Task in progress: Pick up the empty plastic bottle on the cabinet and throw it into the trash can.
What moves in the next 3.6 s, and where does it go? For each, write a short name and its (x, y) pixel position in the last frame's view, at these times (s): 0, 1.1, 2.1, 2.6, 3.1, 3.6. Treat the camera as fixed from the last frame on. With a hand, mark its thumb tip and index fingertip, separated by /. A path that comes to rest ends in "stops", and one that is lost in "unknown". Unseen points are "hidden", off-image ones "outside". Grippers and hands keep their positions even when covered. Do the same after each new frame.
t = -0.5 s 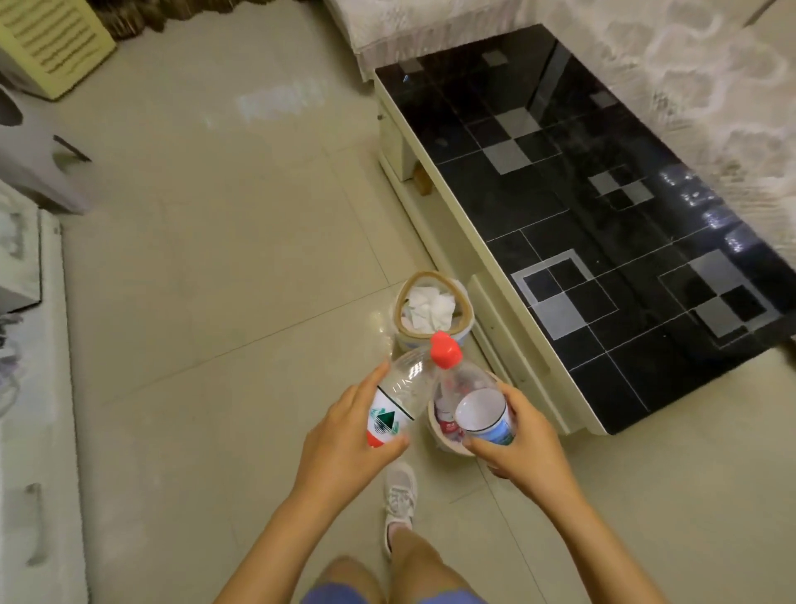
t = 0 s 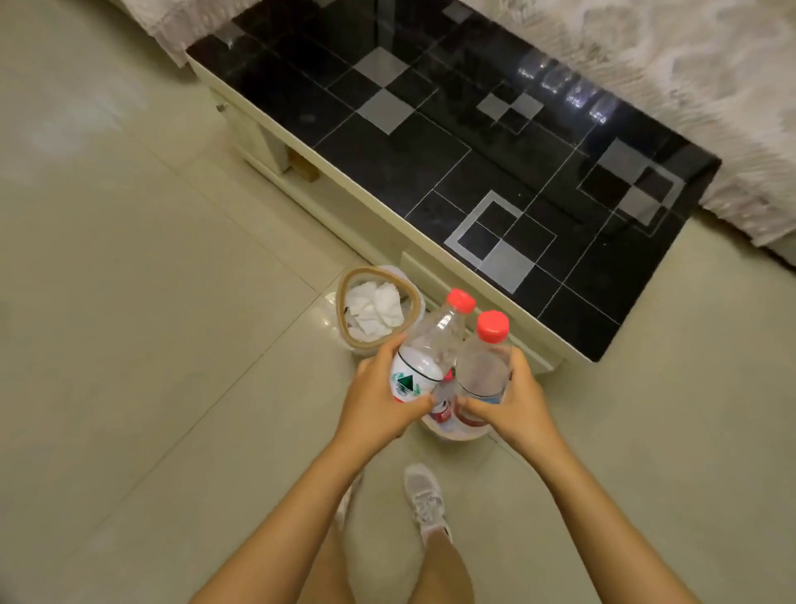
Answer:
clear red-capped bottle with white, green and red label: (428, 352) (459, 377) (473, 399) (456, 403) (437, 371) (437, 371)
clear red-capped bottle with blue picture label: (481, 369) (493, 410) (481, 394) (464, 385) stops
round trash can with plastic liner: (455, 411) (455, 411) (455, 411) (455, 411) (454, 380) (450, 362)
left hand: (438, 396)/(417, 338) (460, 393)/(453, 358) (461, 421)/(466, 399) (459, 425)/(462, 414) (416, 391)/(419, 360) (413, 372)/(420, 346)
right hand: (459, 404)/(482, 349) (475, 414)/(507, 404) (475, 394)/(485, 380) (463, 400)/(486, 387) (433, 403)/(472, 408) (436, 391)/(455, 372)

